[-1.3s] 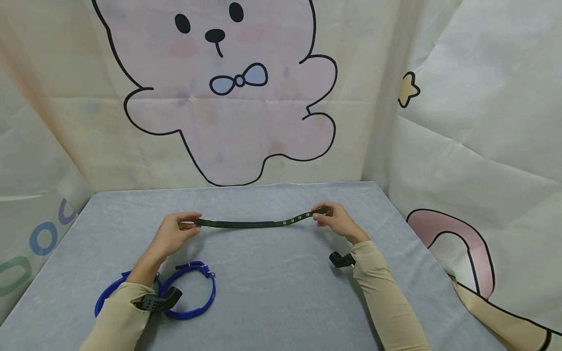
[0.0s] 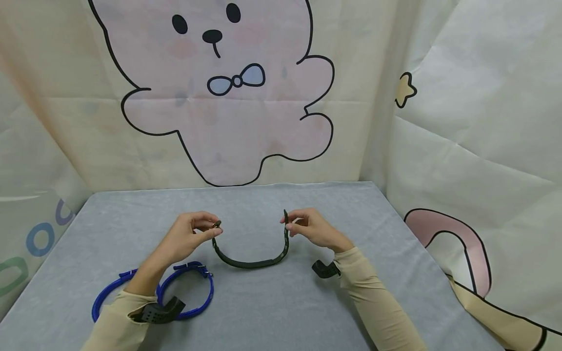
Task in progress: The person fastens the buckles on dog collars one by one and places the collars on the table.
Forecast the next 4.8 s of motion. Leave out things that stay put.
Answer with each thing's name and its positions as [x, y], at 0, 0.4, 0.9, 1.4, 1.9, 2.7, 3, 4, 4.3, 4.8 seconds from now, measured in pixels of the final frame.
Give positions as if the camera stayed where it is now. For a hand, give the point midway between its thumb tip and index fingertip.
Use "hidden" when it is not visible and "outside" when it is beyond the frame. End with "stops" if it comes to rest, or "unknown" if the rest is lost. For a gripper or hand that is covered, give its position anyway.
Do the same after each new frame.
dark green dog collar: [251, 265] [250, 264] [247, 264] [244, 267] [243, 271] [243, 271] [244, 270] [247, 272] [242, 272] [240, 273]
left hand: [223, 228] [223, 220] [228, 217] [230, 221] [242, 234] [250, 239] [251, 238] [260, 256] [256, 249] [256, 251]
right hand: [287, 226] [282, 231] [274, 232] [269, 237] [258, 251] [256, 252] [255, 249] [250, 245] [253, 240] [255, 241]

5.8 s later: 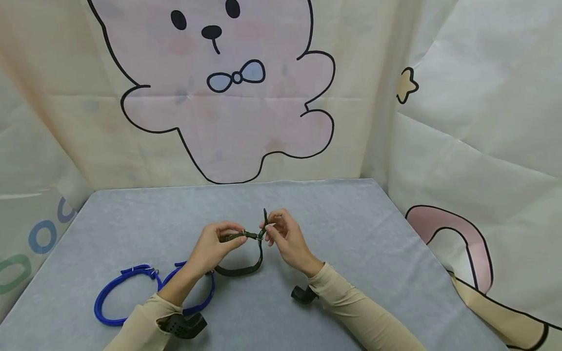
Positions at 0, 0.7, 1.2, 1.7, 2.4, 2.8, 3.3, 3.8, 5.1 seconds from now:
left hand: [249, 237] [251, 239] [251, 238] [250, 233] [258, 248] [258, 248] [258, 244] [258, 252] [253, 242]
right hand: [269, 227] [264, 228] [261, 238] [260, 237] [253, 240] [251, 243] [257, 242] [262, 233] [271, 220]

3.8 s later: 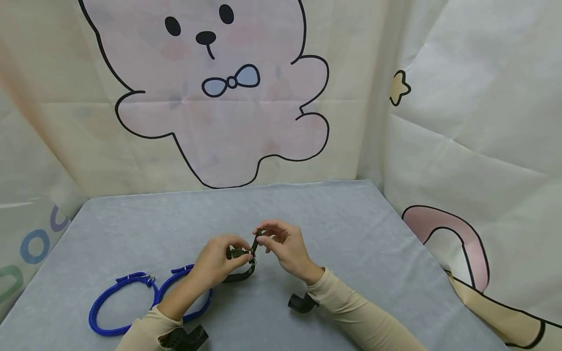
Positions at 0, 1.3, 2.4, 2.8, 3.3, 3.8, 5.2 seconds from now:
left hand: [255, 255] [250, 246] [253, 247] [254, 247] [253, 250] [252, 248] [246, 245]
right hand: [259, 236] [268, 223] [272, 222] [267, 225] [256, 238] stops

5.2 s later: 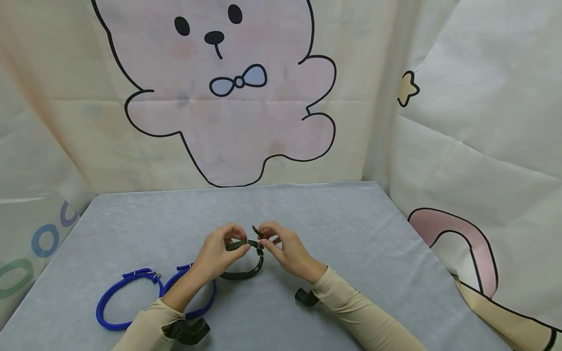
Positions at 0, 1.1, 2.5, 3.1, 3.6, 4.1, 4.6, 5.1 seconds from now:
dark green dog collar: [239, 276] [239, 280] [239, 281] [240, 280] [241, 280] [246, 279] [247, 280] [247, 287]
left hand: [251, 244] [250, 243] [254, 244] [256, 246] [253, 240] [246, 234] [237, 241] [238, 250]

